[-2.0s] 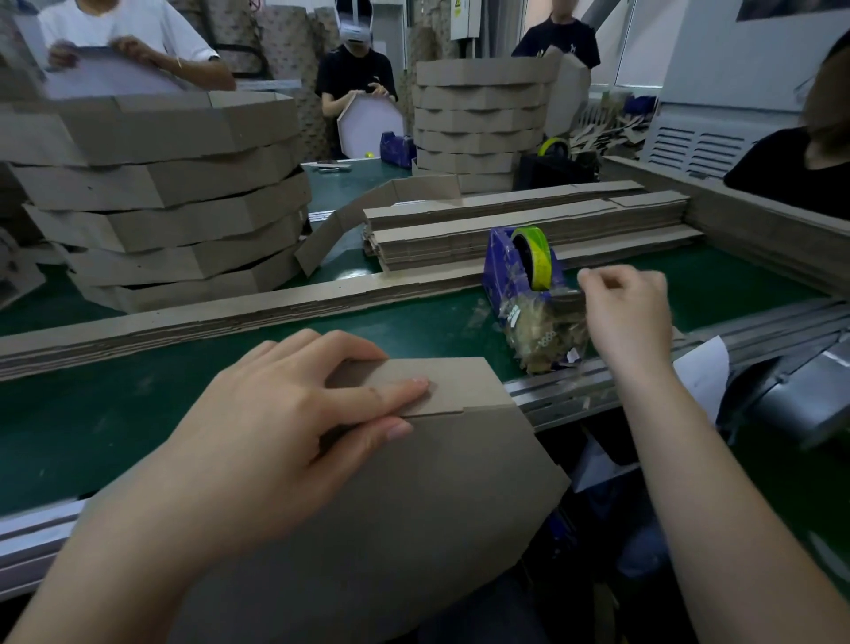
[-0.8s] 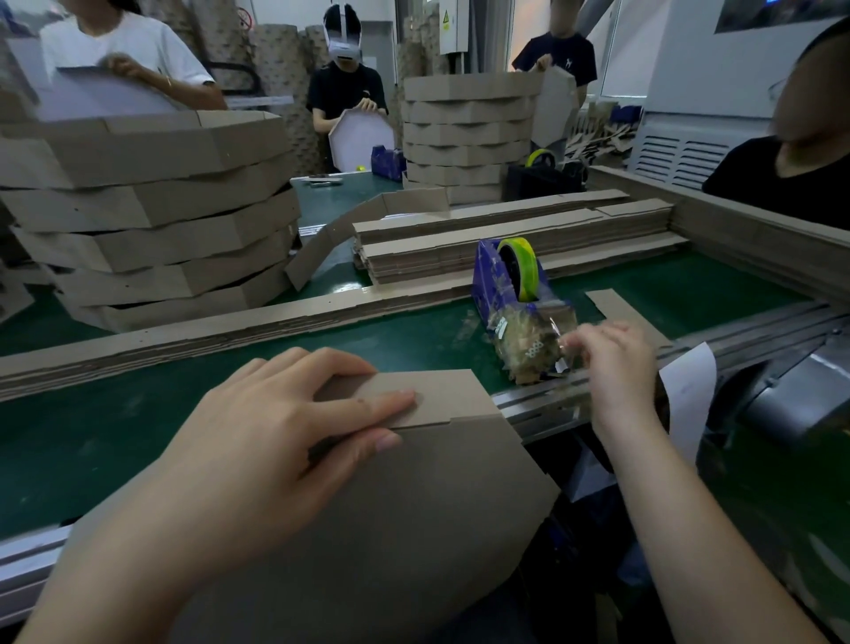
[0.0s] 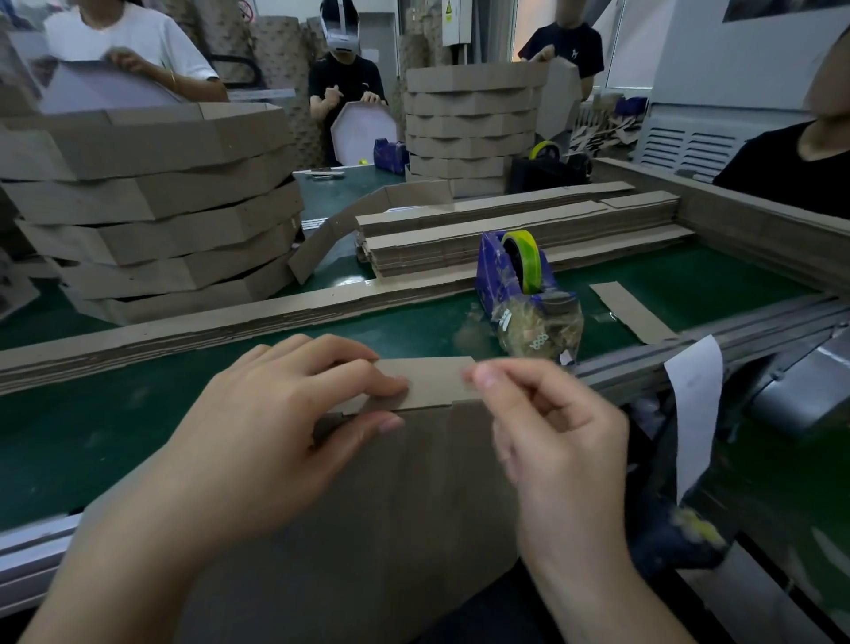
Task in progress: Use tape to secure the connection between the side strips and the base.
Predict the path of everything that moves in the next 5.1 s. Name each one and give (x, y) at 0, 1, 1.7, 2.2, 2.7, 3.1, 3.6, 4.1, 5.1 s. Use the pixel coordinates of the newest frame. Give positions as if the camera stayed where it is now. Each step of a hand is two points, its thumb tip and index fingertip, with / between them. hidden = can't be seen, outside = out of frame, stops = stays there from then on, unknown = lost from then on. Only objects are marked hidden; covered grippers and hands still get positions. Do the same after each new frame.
octagonal cardboard tray with side strip: (339, 505) (328, 511) (312, 512) (313, 509) (304, 503) (355, 491) (329, 504) stops
piece of clear tape: (462, 380) (397, 416) (387, 415) hidden hidden hidden hidden hidden hidden
left hand: (394, 414)/(400, 402) (395, 394)/(409, 396) (398, 398)/(377, 410) (354, 469)/(352, 381) (392, 445)/(396, 357) (329, 468)/(336, 372) (292, 463)/(329, 404) (373, 424)/(396, 392) (371, 422)/(397, 384)
right hand: (475, 372)/(458, 376) (407, 442)/(375, 438) (392, 440)/(366, 478) (451, 364)/(442, 334) (441, 385)/(430, 424) (485, 370)/(457, 352) (418, 387)/(397, 370) (421, 367)/(390, 358) (554, 270)/(547, 289)

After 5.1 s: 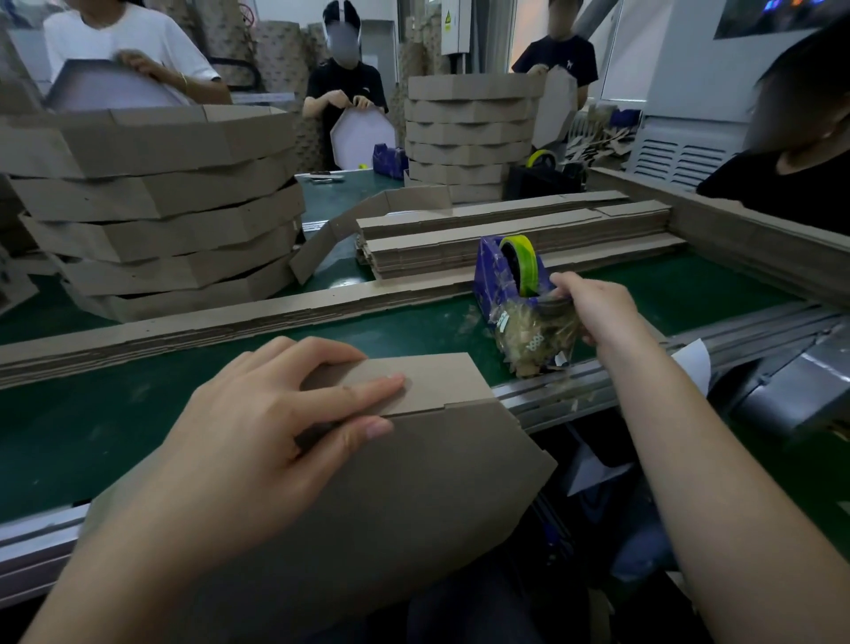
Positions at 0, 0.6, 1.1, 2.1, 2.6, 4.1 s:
octagonal cardboard tray with side strip: (339, 494) (341, 487) (350, 479) (328, 489) (330, 490) (298, 496)
piece of clear tape: hidden hidden (568, 305) (406, 403) (401, 413) hidden
left hand: (378, 412)/(401, 378) (380, 416)/(403, 381) (390, 411)/(410, 378) (375, 404)/(392, 385) (375, 408)/(389, 386) (436, 426)/(408, 374)
right hand: (550, 274)/(544, 293) (544, 289)/(554, 294) (570, 298)/(577, 298) (415, 399)/(390, 428) (406, 406)/(388, 446) (421, 356)/(394, 372)

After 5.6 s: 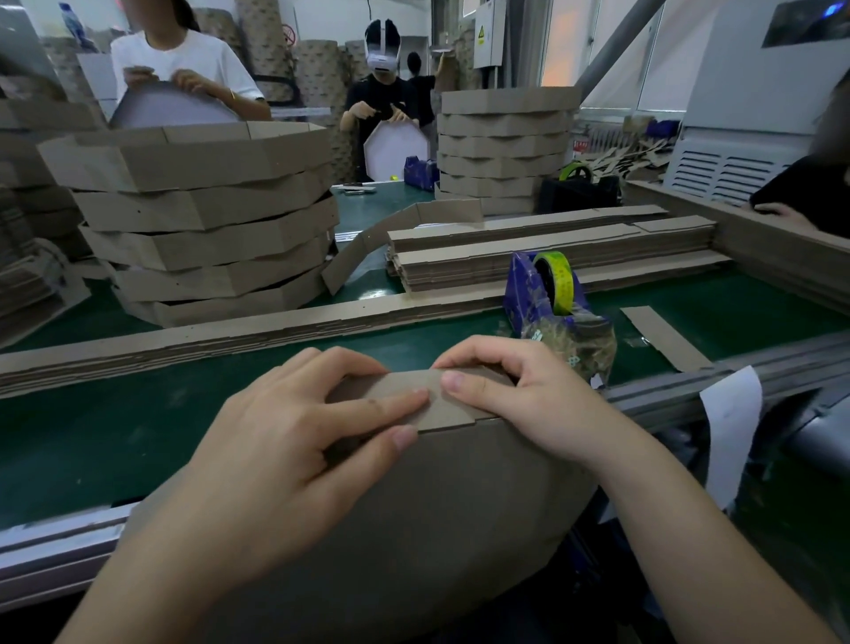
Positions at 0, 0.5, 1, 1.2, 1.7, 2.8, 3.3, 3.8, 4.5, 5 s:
octagonal cardboard tray with side strip: (365, 505) (368, 502) (372, 500) (380, 496) (390, 487) (376, 494) (370, 503) (371, 527) (359, 518) (369, 532)
piece of clear tape: hidden hidden hidden hidden (641, 342) (439, 423) (435, 410) (435, 413) (414, 418) (398, 422)
left hand: (408, 427)/(431, 397) (409, 428)/(426, 391) (416, 426)/(434, 394) (423, 426)/(440, 396) (421, 423)/(436, 389) (416, 430)/(418, 410) (451, 382)/(423, 406) (462, 394)/(429, 402) (405, 452)/(420, 375) (461, 445)/(443, 389)
right hand: (436, 376)/(425, 376) (533, 285)/(520, 287) (577, 305)/(573, 313) (583, 294)/(590, 307) (617, 352)/(620, 369) (447, 422)/(425, 460) (439, 404)/(418, 442) (439, 418)/(424, 439) (504, 361)/(490, 342) (495, 379)/(469, 377)

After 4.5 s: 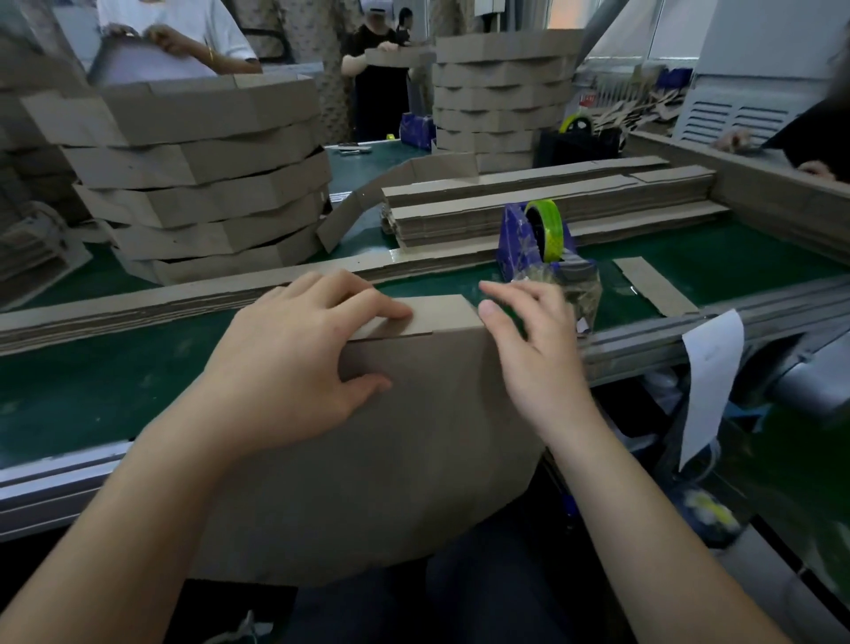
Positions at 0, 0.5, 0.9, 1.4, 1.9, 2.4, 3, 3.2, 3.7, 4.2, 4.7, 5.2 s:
octagonal cardboard tray with side strip: (352, 441) (359, 446) (381, 439) (362, 453) (355, 452) (356, 450) (349, 445) (348, 441) (349, 446) (358, 439) (355, 443) (350, 448)
piece of clear tape: hidden hidden hidden hidden hidden hidden hidden hidden hidden (581, 299) (502, 298) (430, 339)
left hand: (392, 381)/(406, 312) (439, 363)/(425, 320) (312, 377)/(322, 316) (414, 351)/(441, 325) (392, 370)/(427, 320) (401, 360)/(424, 316) (416, 341)/(447, 320) (415, 335)/(445, 317) (422, 341)/(452, 322) (432, 335)/(457, 320) (434, 339)/(436, 326) (409, 341)/(424, 328)
right hand: (487, 299)/(476, 283) (476, 312)/(453, 313) (499, 297)/(498, 326) (436, 307)/(446, 324) (431, 308)/(436, 323) (433, 305)/(439, 322) (451, 297)/(440, 328) (465, 271)/(450, 285) (569, 251)/(569, 261) (586, 291)/(584, 299) (507, 292)/(505, 295) (436, 336)/(419, 364)

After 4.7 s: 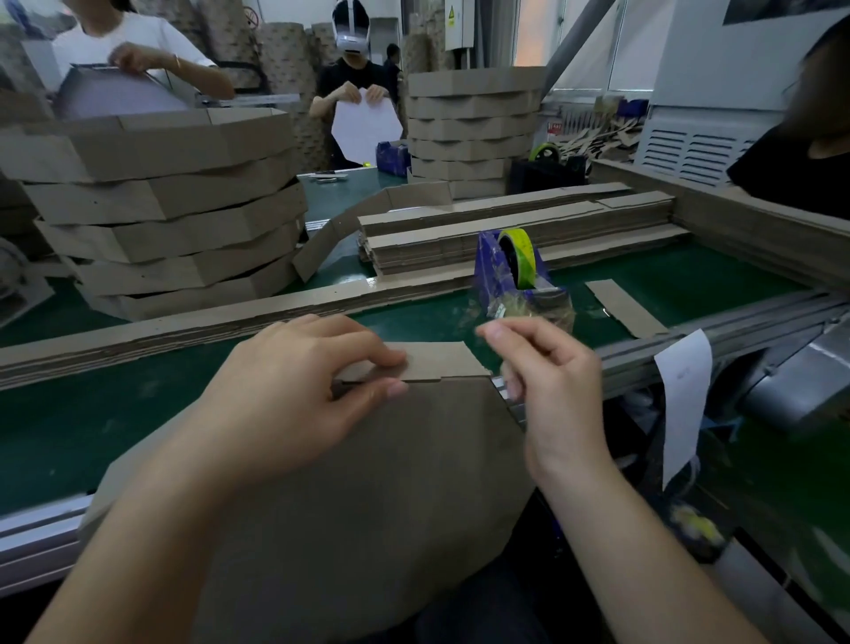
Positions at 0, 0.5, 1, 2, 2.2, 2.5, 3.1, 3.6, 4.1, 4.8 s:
octagonal cardboard tray with side strip: (329, 491) (324, 496) (322, 491) (313, 494) (313, 489) (307, 491) (312, 481) (313, 478) (320, 471) (307, 481)
piece of clear tape: (475, 332) (405, 377) (391, 385) (367, 374) hidden hidden hidden hidden hidden hidden
piece of clear tape: hidden hidden hidden hidden hidden hidden hidden hidden (559, 327) (503, 313)
left hand: (408, 378)/(412, 362) (383, 381)/(399, 364) (380, 376)/(414, 364) (371, 409)/(367, 361) (345, 445)/(376, 347) (381, 415)/(431, 346) (385, 402)/(430, 335) (389, 410)/(438, 341) (395, 401)/(439, 336) (384, 400)/(410, 323)
right hand: (481, 326)/(479, 329) (411, 373)/(395, 403) (395, 392)/(385, 418) (476, 342)/(463, 339) (419, 337)/(396, 353) (403, 342)/(394, 363) (411, 341)/(396, 352) (540, 276)/(540, 291) (560, 316)/(563, 322) (507, 311)/(516, 327)

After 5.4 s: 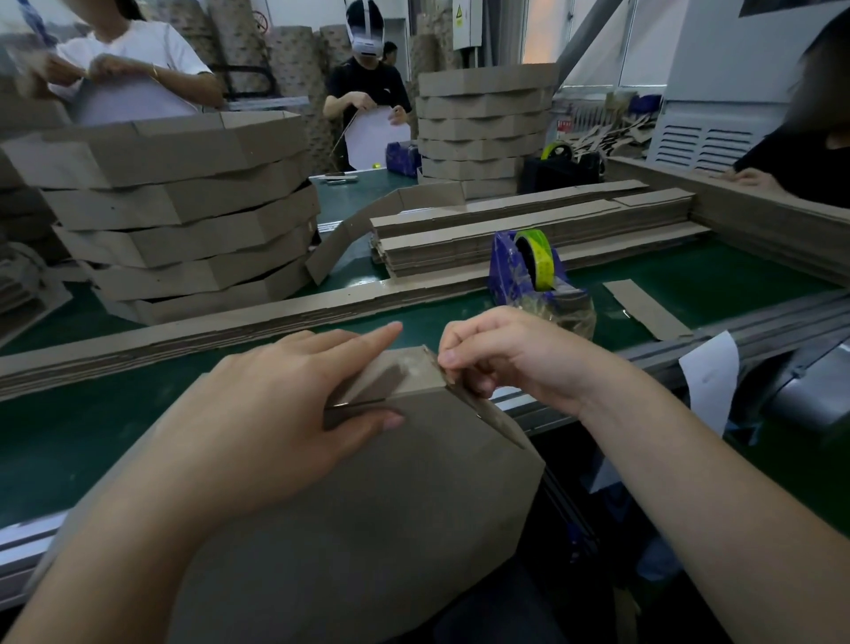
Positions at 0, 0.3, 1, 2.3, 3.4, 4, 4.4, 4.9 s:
piece of clear tape: (436, 372) (434, 380) (422, 375) (454, 378) (450, 381) (441, 383) (443, 383) (444, 391)
piece of clear tape: hidden hidden hidden hidden (460, 305) (431, 357) (429, 358) (432, 368)
left hand: (404, 424)/(416, 320) (400, 423)/(442, 373) (384, 421)/(413, 370) (425, 423)/(426, 379) (424, 419)/(411, 367) (413, 428)/(400, 372) (414, 430)/(419, 348) (410, 426)/(433, 367)
right hand: (437, 367)/(447, 381) (433, 369)/(449, 387) (435, 390)/(493, 405) (559, 275)/(563, 291) (465, 310)/(469, 336) (431, 354)/(448, 373) (430, 355)/(449, 374) (424, 367)/(460, 393)

